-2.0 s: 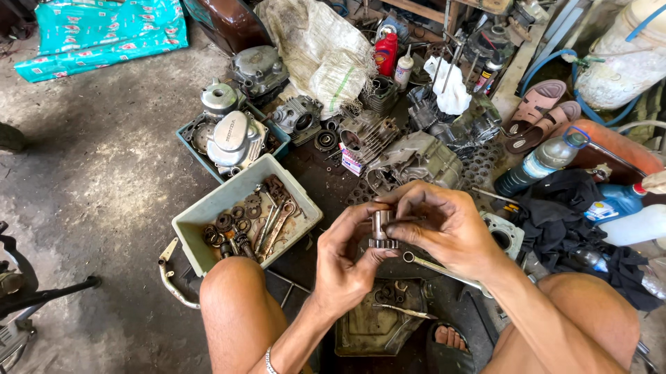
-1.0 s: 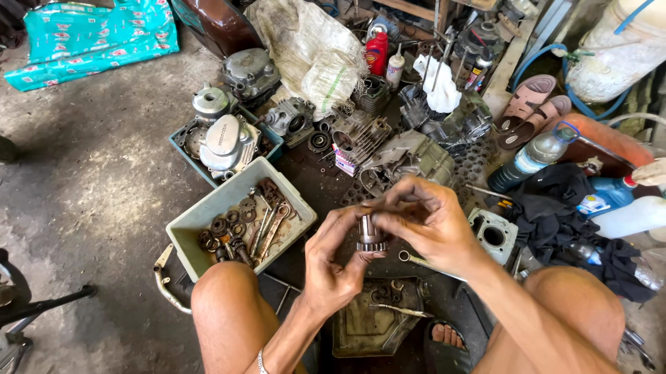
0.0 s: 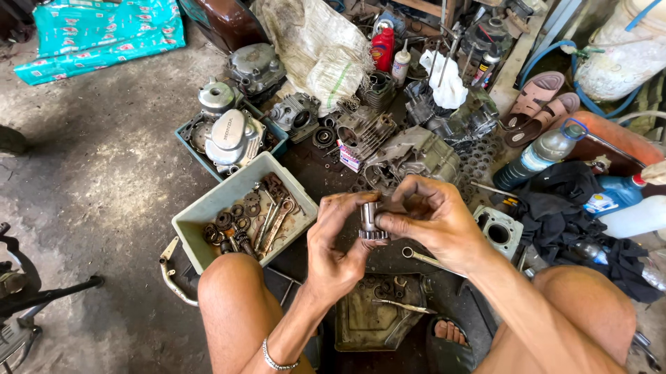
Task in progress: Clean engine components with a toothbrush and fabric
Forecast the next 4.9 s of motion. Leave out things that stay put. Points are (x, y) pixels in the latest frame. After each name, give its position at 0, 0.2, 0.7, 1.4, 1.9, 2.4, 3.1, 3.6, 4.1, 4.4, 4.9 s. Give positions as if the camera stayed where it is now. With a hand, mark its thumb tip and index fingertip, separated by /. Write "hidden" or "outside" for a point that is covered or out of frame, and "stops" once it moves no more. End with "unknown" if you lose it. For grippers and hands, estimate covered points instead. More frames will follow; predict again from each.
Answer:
small gray-brown piece of abrasive cloth: (392, 207) (389, 197) (389, 200) (400, 203) (396, 193) (398, 197) (397, 200) (404, 191) (396, 184) (394, 204) (401, 203)
left hand: (381, 232)/(371, 196) (382, 232)/(368, 195) (380, 229)/(365, 187) (374, 235)/(341, 171) (381, 242)/(367, 198) (378, 235)/(372, 202) (374, 234)/(374, 204) (376, 233)/(371, 201) (379, 233)/(372, 200) (381, 238)/(366, 192) (381, 237)/(373, 197)
right hand: (379, 222)/(387, 210) (382, 205)/(390, 200) (381, 212)/(392, 210) (390, 211)/(395, 204) (391, 217)/(385, 213) (387, 218)/(386, 221) (381, 218)/(382, 225) (392, 208)/(389, 214) (383, 206)/(381, 213) (387, 217)/(376, 218) (392, 224)/(382, 213)

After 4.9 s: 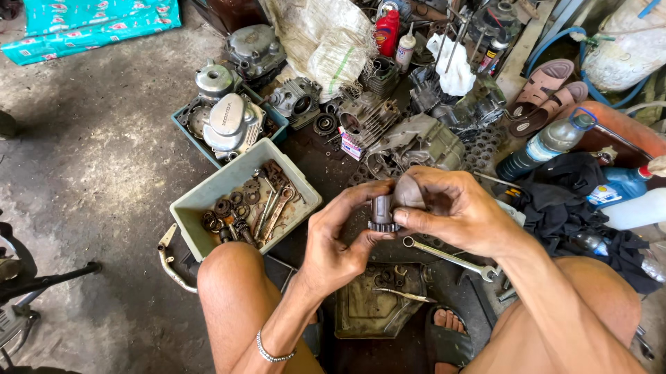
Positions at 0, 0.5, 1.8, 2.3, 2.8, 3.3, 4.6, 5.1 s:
small metal gear with cylindrical sleeve: (382, 214) (383, 216) (379, 209) (375, 207) (377, 212) (379, 219) (389, 229) (382, 230)
small gray-brown piece of abrasive cloth: (409, 194) (408, 194) (404, 186) (390, 194) (403, 197) (396, 218) hidden hidden
left hand: (389, 230)/(381, 189) (391, 233)/(380, 190) (393, 229)/(377, 185) (387, 220)/(369, 181) (379, 224)/(378, 189) (381, 227)/(380, 193) (396, 240)/(394, 207) (387, 234)/(392, 205)
right hand: (400, 216)/(389, 205) (389, 223)/(374, 209) (403, 194)/(397, 179) (395, 206)/(390, 194) (413, 202)/(407, 195) (400, 223)/(392, 211) (396, 231)/(394, 228) (394, 235)/(391, 229)

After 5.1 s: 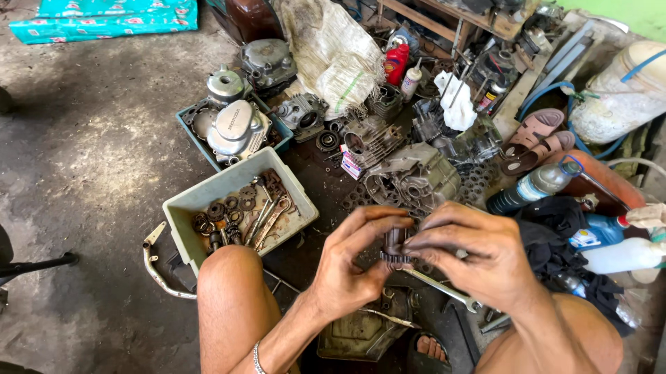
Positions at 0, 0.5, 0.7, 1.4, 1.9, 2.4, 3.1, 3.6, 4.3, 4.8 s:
left hand: (399, 252)/(409, 224) (410, 257)/(404, 217) (384, 260)/(404, 222) (392, 259)/(399, 220) (403, 257)/(395, 224) (390, 255)/(393, 214) (393, 255)/(398, 217) (409, 257)/(407, 223) (391, 266)/(406, 229) (415, 267)/(403, 225)
right hand: (407, 253)/(405, 247) (406, 247)/(412, 244) (401, 256)/(404, 247) (407, 249)/(419, 243) (411, 247)/(421, 240) (411, 247)/(423, 241) (406, 251)/(413, 247) (412, 252)/(415, 254) stops

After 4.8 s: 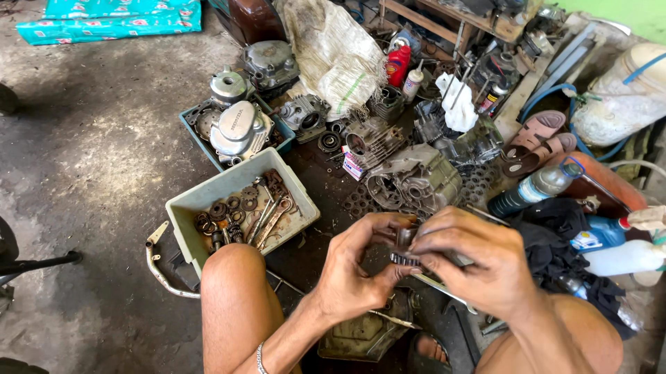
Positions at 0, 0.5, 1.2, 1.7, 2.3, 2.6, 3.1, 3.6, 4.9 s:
small metal gear with cylindrical sleeve: (406, 247) (401, 252) (406, 256) (403, 254) (406, 249) (398, 236) (399, 240) (404, 244) (370, 254)
small gray-brown piece of abrasive cloth: hidden (418, 259) (416, 242) (405, 245) (405, 224) (422, 217) (413, 223) (410, 224) (382, 240)
left hand: (415, 265)/(403, 224) (402, 263)/(410, 228) (396, 268)/(395, 201) (398, 268)/(395, 207) (411, 268)/(368, 185) (409, 256)/(385, 194) (402, 255)/(398, 224) (399, 253)/(404, 223) (373, 266)/(356, 229)
right hand: (416, 254)/(416, 254) (413, 267)/(414, 261) (412, 257)/(418, 256) (408, 250)/(416, 240) (411, 225)/(421, 226) (425, 226)/(436, 210) (419, 228)/(429, 221) (409, 250)/(411, 239) (374, 249)/(377, 236)

